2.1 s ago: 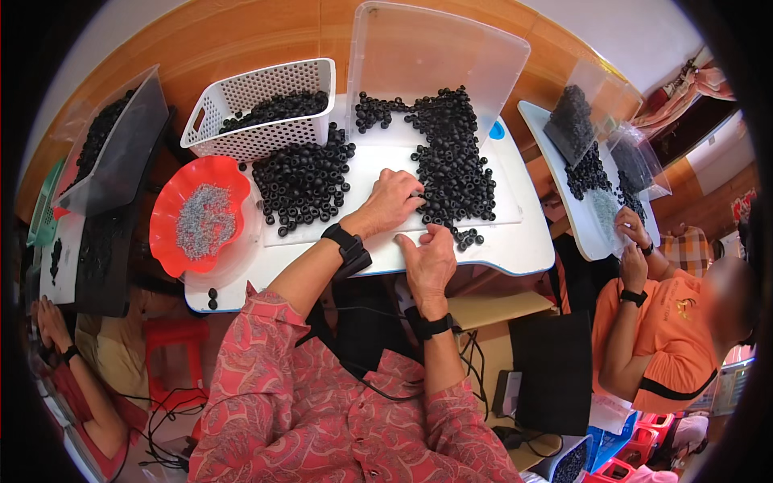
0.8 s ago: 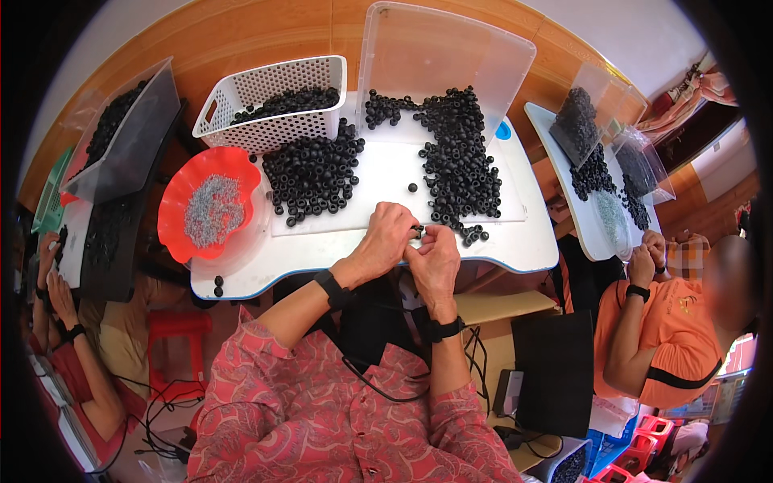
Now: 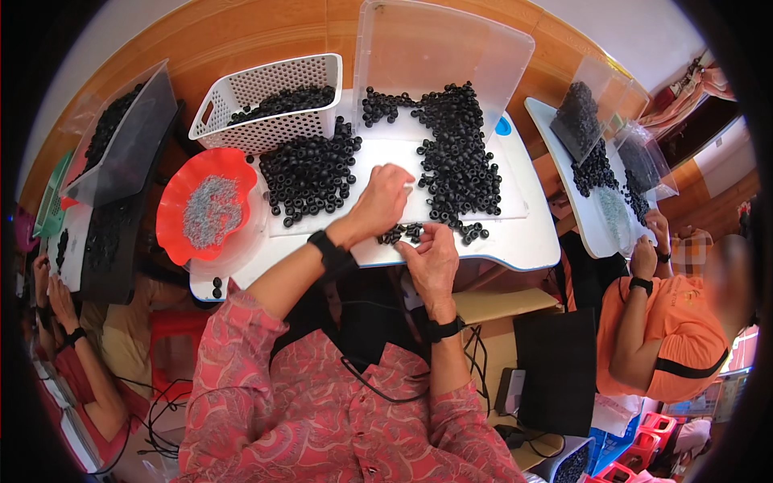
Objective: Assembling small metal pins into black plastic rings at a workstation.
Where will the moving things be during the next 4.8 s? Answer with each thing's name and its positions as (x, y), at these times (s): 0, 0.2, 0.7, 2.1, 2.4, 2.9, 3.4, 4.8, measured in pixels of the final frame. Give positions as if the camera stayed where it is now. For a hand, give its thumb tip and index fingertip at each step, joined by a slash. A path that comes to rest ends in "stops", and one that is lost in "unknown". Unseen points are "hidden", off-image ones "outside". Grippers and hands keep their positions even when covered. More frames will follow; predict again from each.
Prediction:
left hand: (403, 191)/(411, 181) (414, 158)/(423, 150) (413, 159)/(434, 154) (405, 181)/(429, 180) (407, 176)/(433, 166) (403, 190)/(431, 187) (400, 212)/(422, 211) (403, 171)/(427, 156)

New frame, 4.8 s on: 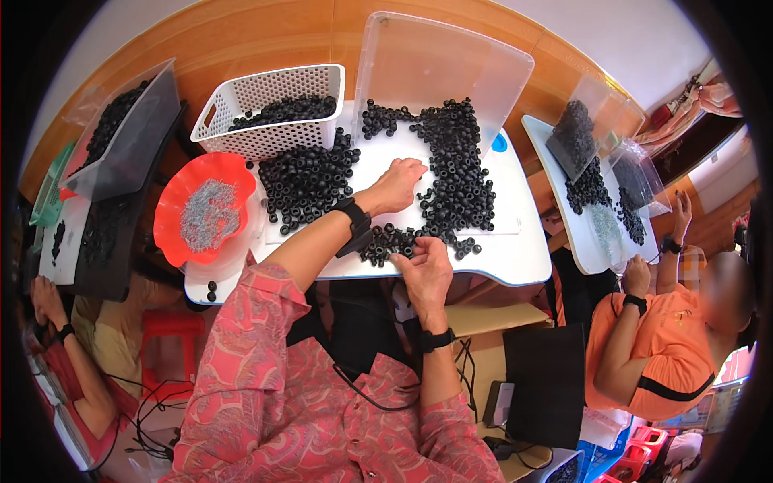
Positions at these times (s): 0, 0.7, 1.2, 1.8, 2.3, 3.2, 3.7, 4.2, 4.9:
black plastic ring: hidden hidden hidden hidden hidden (339, 275) (332, 280) (330, 279) (298, 292)
left hand: (402, 184)/(426, 170) (402, 209)/(423, 209) (392, 220)/(414, 224) (376, 221)/(399, 222) (397, 227)/(404, 221) (331, 271)/(342, 262) (319, 277)/(336, 269) (315, 275)/(334, 267) (285, 287)/(301, 287)
right hand: (397, 258)/(419, 243) (398, 257)/(420, 244) (399, 257)/(422, 243) (400, 257)/(422, 243) (401, 256)/(422, 243) (417, 265)/(426, 250) (416, 268)/(423, 256) (387, 279)/(389, 276) (292, 260)/(289, 254)

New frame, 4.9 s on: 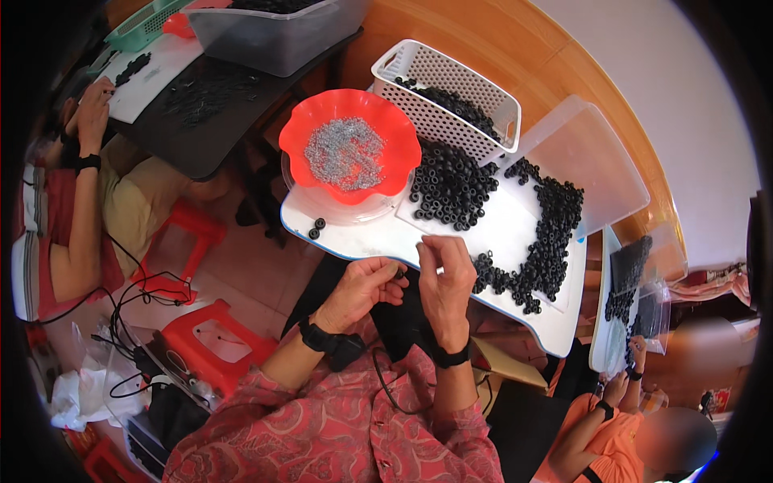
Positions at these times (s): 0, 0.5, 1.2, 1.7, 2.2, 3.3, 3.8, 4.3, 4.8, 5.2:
black plastic ring: (400, 273) hidden hidden (397, 280) (412, 283) hidden hidden (414, 295) (403, 286) (406, 275)
pinch of small metal pins: hidden hidden hidden (416, 175) (414, 237) (404, 236) stops
left hand: (392, 263)/(403, 269) (389, 270)/(394, 275) (390, 273)/(396, 278) (391, 271)/(399, 275) (406, 272)/(415, 278) (412, 273)/(419, 280) (414, 281)/(417, 288) (413, 286)/(421, 290) (401, 278)/(411, 282) (401, 267)/(412, 269)
right hand: (425, 247)/(428, 242) (347, 186)/(360, 175) (360, 165)/(358, 159) (406, 181)/(415, 173) (414, 242)/(420, 230) (415, 250)/(415, 240) (415, 252)/(413, 240) (447, 260)/(449, 255) (427, 253)/(429, 246) (430, 257)/(434, 252)

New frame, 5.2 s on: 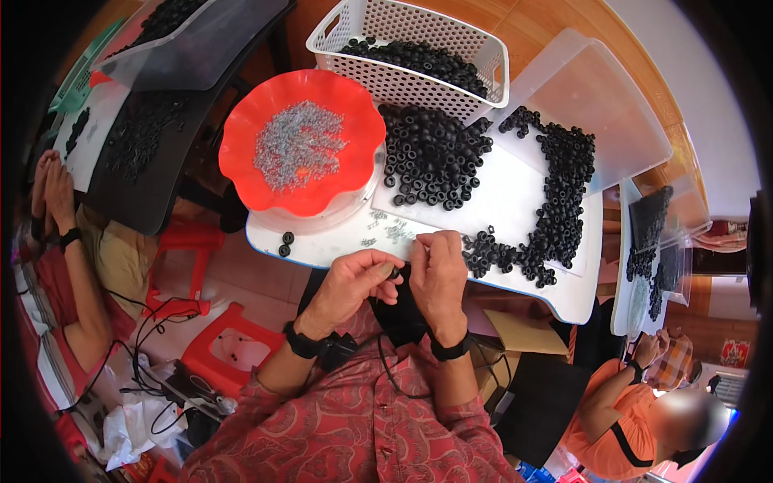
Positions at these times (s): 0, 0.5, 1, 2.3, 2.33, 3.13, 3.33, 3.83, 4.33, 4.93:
black plastic ring: (394, 273) (394, 255) (400, 261) (417, 277) (419, 277) (426, 279) (424, 278) (430, 274) (441, 264) (440, 265)
small metal pin: (412, 239) (409, 259) (406, 265) hidden hidden (427, 279) (425, 280) (431, 274) (443, 265) (441, 265)
left hand: (387, 266)/(401, 264) (382, 247)/(400, 243) (391, 254)/(405, 248) (409, 270)/(422, 269) (411, 270)/(424, 270) (419, 268)/(431, 271) (417, 268)/(429, 269) (422, 263)/(436, 263) (434, 258)/(450, 249) (432, 254)/(448, 250)
right hand: (421, 245)/(423, 240) (424, 265)/(425, 259) (419, 270)/(419, 263) (421, 281)/(427, 280) (422, 281)/(429, 279) (497, 235)/(499, 235) (495, 229)/(497, 230) (503, 227)/(503, 230) (457, 263)/(458, 257) (457, 265)/(457, 254)

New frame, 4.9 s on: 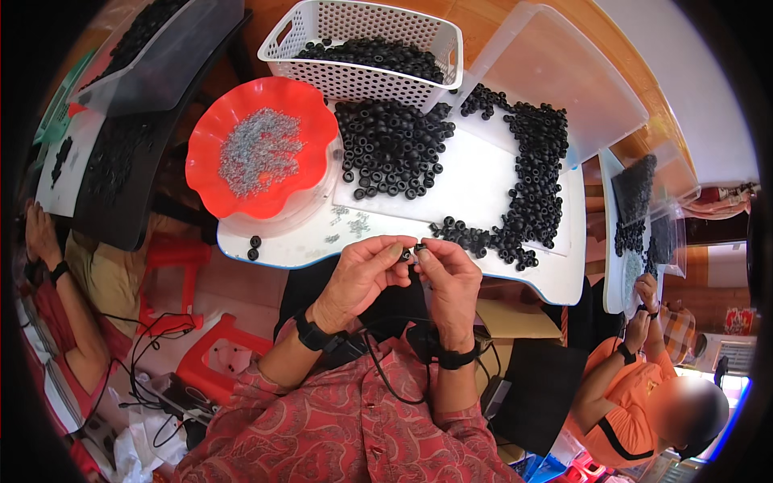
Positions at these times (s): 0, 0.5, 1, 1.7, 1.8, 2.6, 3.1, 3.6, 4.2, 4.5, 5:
black plastic ring: (405, 255) (402, 250) (403, 251) (403, 254) (403, 254) (399, 256) (398, 257) (398, 262) (391, 264) (394, 268) (393, 271)
black plastic ring: (419, 249) (415, 251) (413, 252) (411, 255) (411, 255) (404, 258) (403, 259) (400, 263) (394, 265) (396, 269) (396, 272)
left hand: (395, 245)/(412, 239) (390, 239)/(408, 239) (391, 242)/(409, 240) (392, 245)/(405, 242) (392, 246)/(404, 242) (390, 249)/(399, 244) (389, 251)/(399, 242) (392, 258)/(400, 253) (382, 259)/(391, 250) (383, 261)/(395, 253) (383, 265)/(393, 261)
right hand: (423, 253)/(423, 242) (417, 258)/(420, 248) (415, 258)/(418, 250) (414, 262)/(419, 253) (414, 262)/(419, 253) (408, 262)/(409, 254) (408, 267)/(410, 257) (406, 271)/(409, 263) (399, 273)/(399, 261) (404, 275)/(404, 267) (399, 281)/(405, 274)

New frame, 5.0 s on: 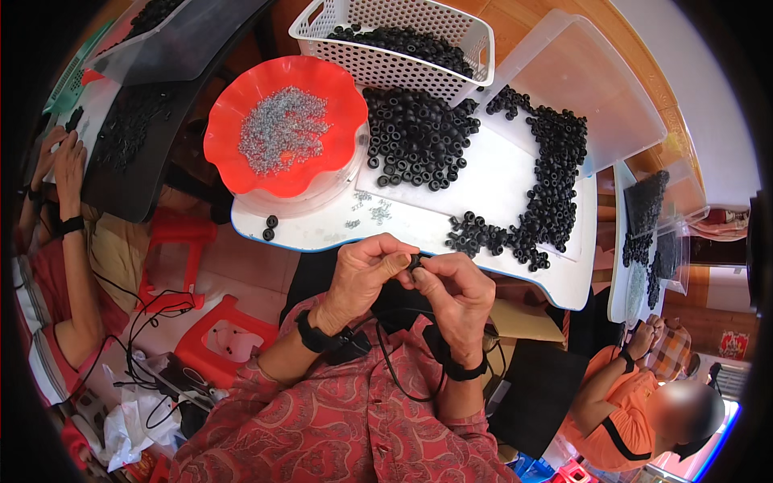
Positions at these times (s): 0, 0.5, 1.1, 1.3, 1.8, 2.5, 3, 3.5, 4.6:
black plastic ring: (414, 261) (414, 260) (409, 259) (411, 260) (411, 263) (405, 267) (405, 262) (405, 257) (409, 246)
black plastic ring: (417, 262) (417, 261) (411, 260) (413, 261) (413, 264) (407, 269) (407, 263) (407, 257) (409, 246)
left hand: (405, 254)/(414, 251) (403, 250)/(417, 248) (400, 251)/(411, 249) (403, 254)/(412, 250) (405, 258)/(413, 253) (396, 258)/(410, 254) (400, 261)/(416, 257) (390, 253)/(413, 247) (397, 246)/(411, 234)
right hand: (420, 272)/(426, 265) (420, 272)/(426, 263) (417, 273)/(423, 266) (416, 274)/(423, 267) (415, 272)/(420, 265) (409, 273)/(415, 267) (411, 277)/(414, 267) (385, 265)/(410, 228) (396, 254)/(402, 224)

